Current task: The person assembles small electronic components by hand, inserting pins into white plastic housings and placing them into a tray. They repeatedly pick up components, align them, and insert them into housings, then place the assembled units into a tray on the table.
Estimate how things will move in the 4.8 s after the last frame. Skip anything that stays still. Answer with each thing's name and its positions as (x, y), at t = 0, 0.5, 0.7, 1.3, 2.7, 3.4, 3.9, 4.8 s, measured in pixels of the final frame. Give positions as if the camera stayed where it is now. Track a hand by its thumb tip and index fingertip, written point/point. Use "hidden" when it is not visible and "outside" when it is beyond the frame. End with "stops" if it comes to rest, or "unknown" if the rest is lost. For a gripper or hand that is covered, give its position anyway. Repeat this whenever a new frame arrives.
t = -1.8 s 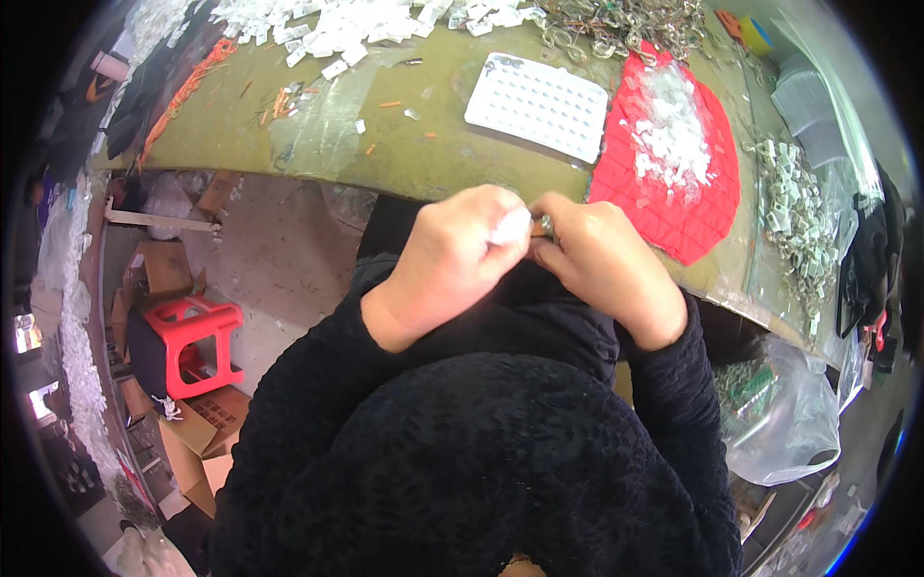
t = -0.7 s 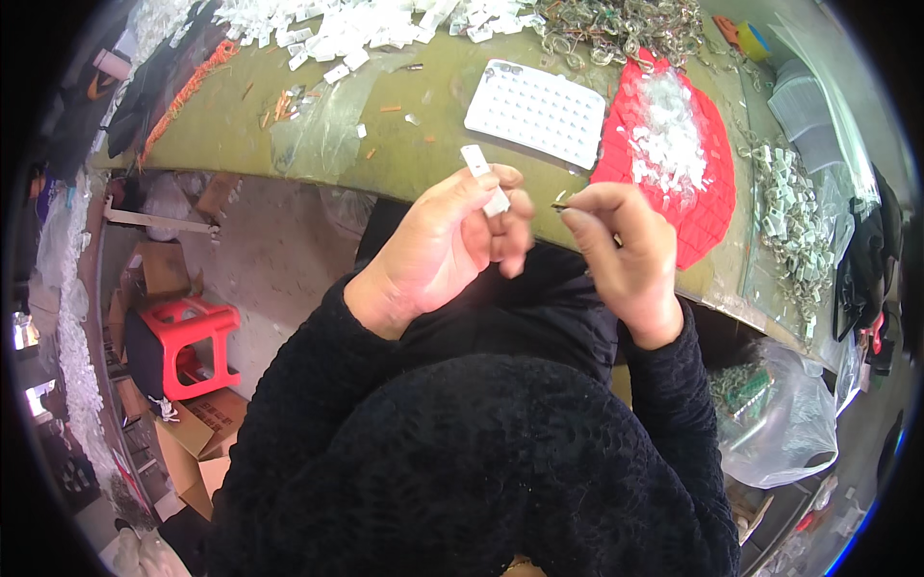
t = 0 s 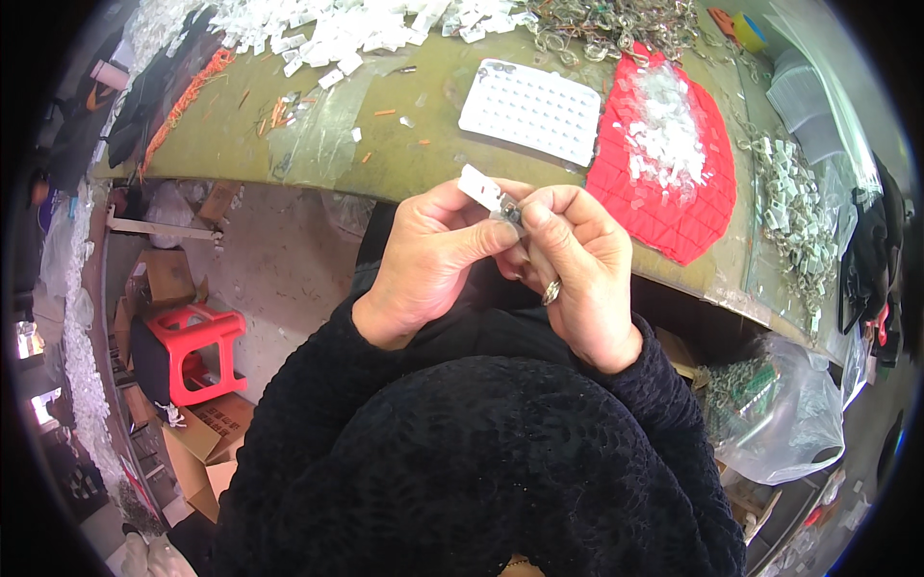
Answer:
white hinged plastic housing: (488, 195) (485, 198) (482, 192) (479, 192) (444, 172) (401, 93) (413, 91) (415, 91)
coiled LED wire with circuit board: (550, 290) (531, 302) (526, 296) (556, 248) (508, 232) (440, 145) (453, 129) (454, 122)
left hand: (513, 229)/(525, 193) (515, 239)/(516, 194) (509, 224)/(510, 187) (489, 204)/(505, 180) (444, 184)/(471, 172) (386, 98)/(427, 83) (399, 96)/(440, 86) (409, 98)/(441, 86)
right hand: (541, 200)/(525, 209) (522, 230)/(510, 221) (513, 236)/(510, 211) (522, 216)/(533, 214) (481, 208)/(492, 203) (564, 262)/(549, 254) (523, 77)/(523, 73) (530, 82)/(526, 75)

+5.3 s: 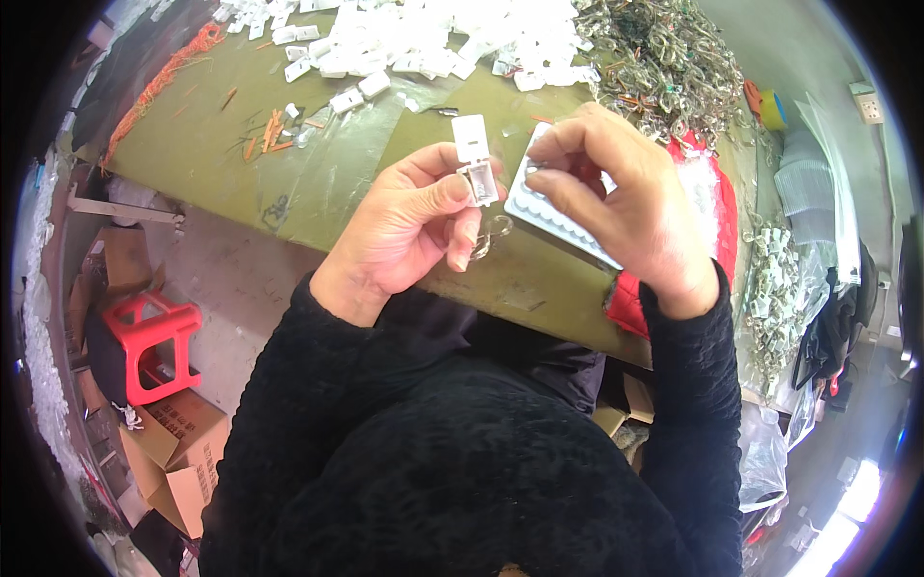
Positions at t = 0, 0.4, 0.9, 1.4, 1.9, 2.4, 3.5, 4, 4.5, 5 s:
white hinged plastic housing: (475, 160) (479, 163) (479, 174) (474, 164) (484, 169) (498, 189) (573, 358) (549, 354) (545, 343) (558, 367)
coiled LED wire with circuit board: (489, 235) (495, 233) (485, 255) (505, 226) (497, 249) (495, 260) (558, 412) (541, 406) (541, 387) (540, 410)
silver button battery: (531, 167) (497, 168) (487, 176) (479, 183) (483, 191) hidden hidden hidden hidden hidden
left hand: (459, 172)/(489, 158) (460, 172)/(481, 170) (467, 189)/(489, 172) (459, 178)/(491, 166) (463, 183)/(491, 177) (485, 213)/(497, 206) (560, 364)/(567, 339) (539, 347)/(555, 333) (539, 337)/(558, 330) (550, 344)/(563, 364)
right hand: (545, 182)/(550, 162) (504, 184)/(506, 168) (483, 200)/(507, 189) (546, 148)/(548, 134) (508, 188)/(513, 173) (505, 207)/(515, 174) (584, 381)/(594, 365) (575, 377)/(585, 366) (649, 300)/(656, 298) (588, 379)/(587, 371)

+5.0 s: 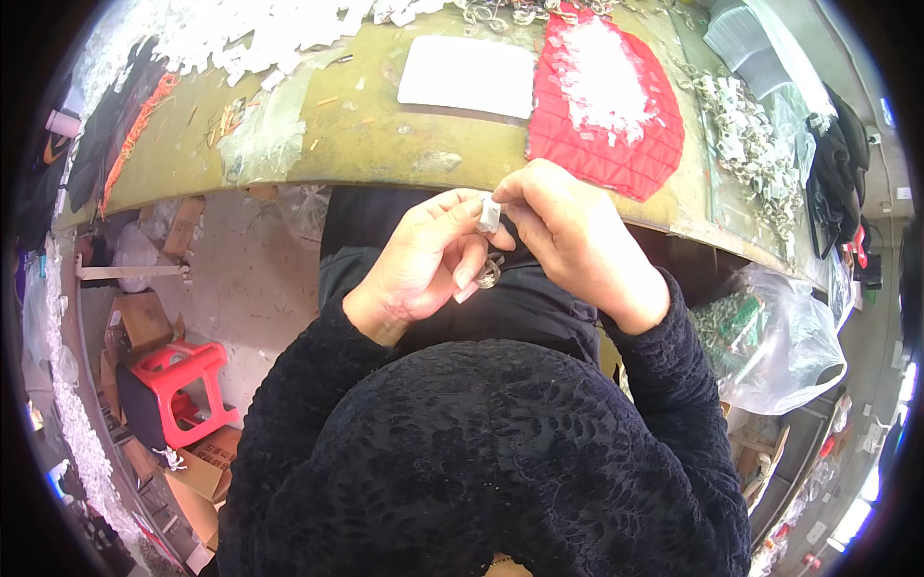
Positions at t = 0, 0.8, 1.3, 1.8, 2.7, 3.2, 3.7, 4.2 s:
white hinged plastic housing: (489, 216) (494, 225) (743, 110) hidden hidden hidden hidden hidden
white plastic battery tray: (468, 76) (468, 76) (468, 76) (474, 66) (808, 419) hidden hidden hidden
left hand: (469, 191)/(495, 214) (489, 210)/(496, 218) (457, 120)/(456, 108) (417, 110)/(386, 85) (387, 94)/(381, 77) (356, 94)/(357, 84) (361, 114)/(367, 105) (358, 119)/(366, 105)
right hand: (518, 212)/(509, 199) (517, 248)/(523, 228) (726, 113)/(736, 97) (507, 100)/(524, 103) (784, 428)/(788, 407) (773, 193)/(767, 189) (565, 20)/(568, 13) outside

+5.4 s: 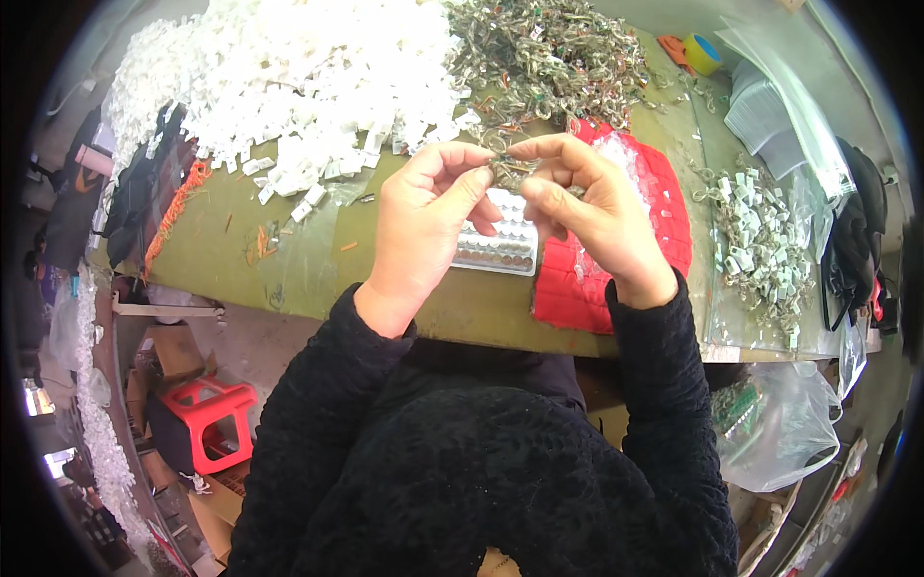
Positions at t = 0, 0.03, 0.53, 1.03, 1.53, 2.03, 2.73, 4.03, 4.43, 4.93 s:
coiled LED wire with circuit board: (507, 166) (508, 164) (543, 145) (551, 142) (556, 152) (553, 155) (556, 169) (530, 180) (547, 175) (557, 148)
left hand: (485, 172)/(489, 160) (486, 172)/(490, 159) (514, 138)/(530, 128) (544, 155)/(550, 139) (544, 153)/(551, 138) (544, 154)/(547, 135) (557, 164)/(558, 141) (531, 150)/(545, 184) (551, 155)/(547, 154) (527, 157)/(530, 142)
right hand: (529, 193)/(512, 160) (527, 188)/(515, 158) (560, 155)/(552, 154) (566, 147)/(556, 149) (581, 151)/(576, 160) (575, 152)/(591, 172) (580, 149)/(584, 171) (574, 159)/(564, 159) (581, 143)/(579, 160) (590, 142)/(601, 169)

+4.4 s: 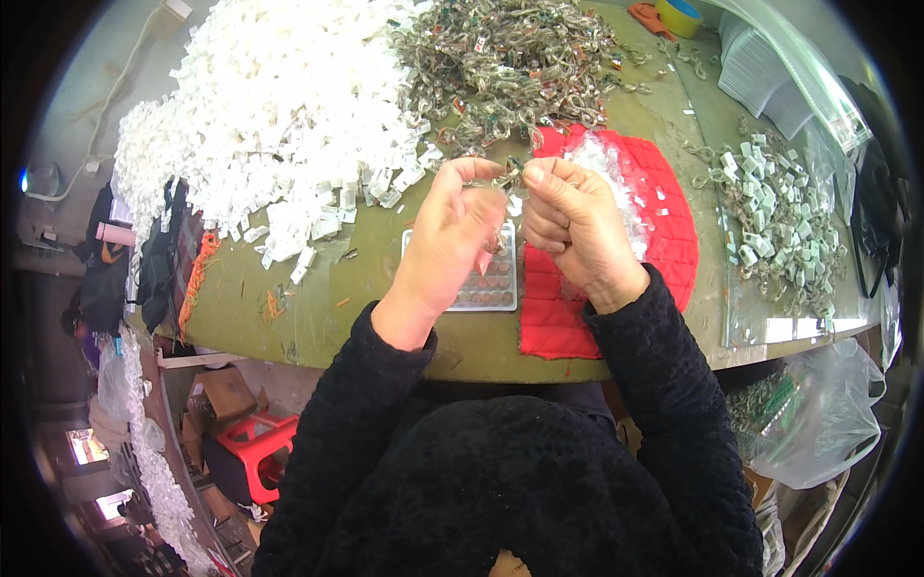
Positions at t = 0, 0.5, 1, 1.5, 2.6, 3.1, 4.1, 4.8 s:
coiled LED wire with circuit board: (501, 209) (510, 176) (502, 183) (479, 249) (492, 208) (476, 232) (510, 249) (494, 261)
white hinged plastic housing: hidden hidden hidden hidden (475, 208) (448, 224) (447, 237) (429, 240)
left hand: (498, 189)/(501, 184) (484, 190)/(484, 173) (488, 180)/(493, 193) (443, 233)/(445, 233) (466, 224)/(475, 214) (461, 243)/(469, 219) (466, 259)/(465, 227) (450, 258)/(447, 233)
right hand: (531, 166)/(533, 185) (541, 162)/(560, 190) (510, 206)/(513, 194) (496, 252)/(489, 241) (496, 214)/(495, 211) (490, 231)/(487, 230) (489, 253)/(481, 247) (470, 267)/(461, 245)

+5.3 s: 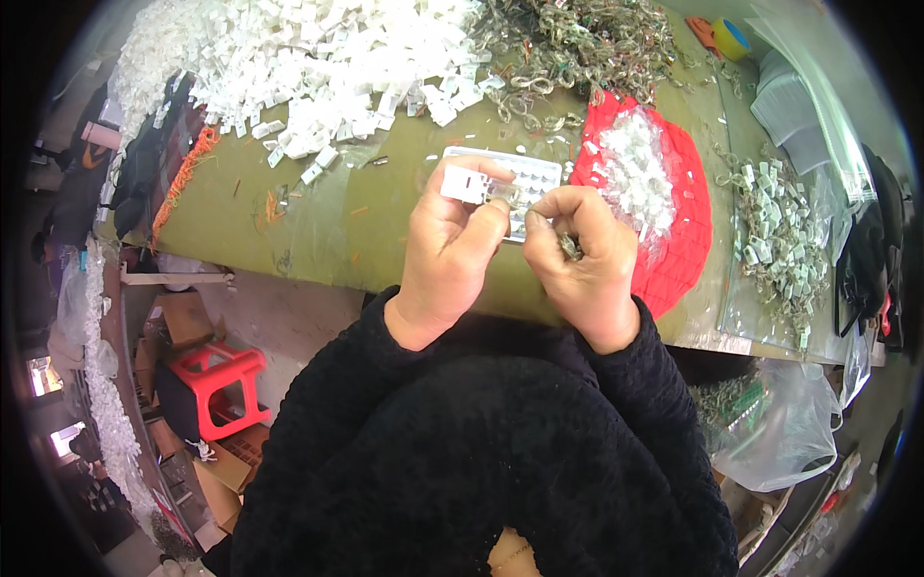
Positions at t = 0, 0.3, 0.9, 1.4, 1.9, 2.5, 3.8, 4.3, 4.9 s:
coiled LED wire with circuit board: (569, 245) (553, 229) (480, 253) (480, 310) (473, 294) (484, 286) (477, 322) (485, 296) (483, 305)
white hinged plastic housing: (481, 189) (461, 201) (444, 218) (457, 266) (443, 236) (456, 238) (474, 279) (464, 251) (469, 264)
silver button battery: hidden hidden hidden hidden hidden (517, 229) (470, 295) (466, 267) (466, 278)
left hand: (499, 201)/(502, 172) (475, 214)/(490, 193) (443, 234)/(473, 210) (449, 277)/(479, 258) (427, 244)/(466, 231) (440, 246)/(475, 231) (458, 290)/(482, 279) (450, 260)/(479, 254) (461, 272)/(477, 269)
right hand: (529, 217)/(544, 212) (517, 218)/(519, 224) (479, 250)/(491, 205) (494, 260)/(502, 230) (541, 237)/(542, 225) (531, 242)/(533, 230) (483, 292)/(503, 281) (549, 241)/(551, 234) (478, 282)/(480, 272)

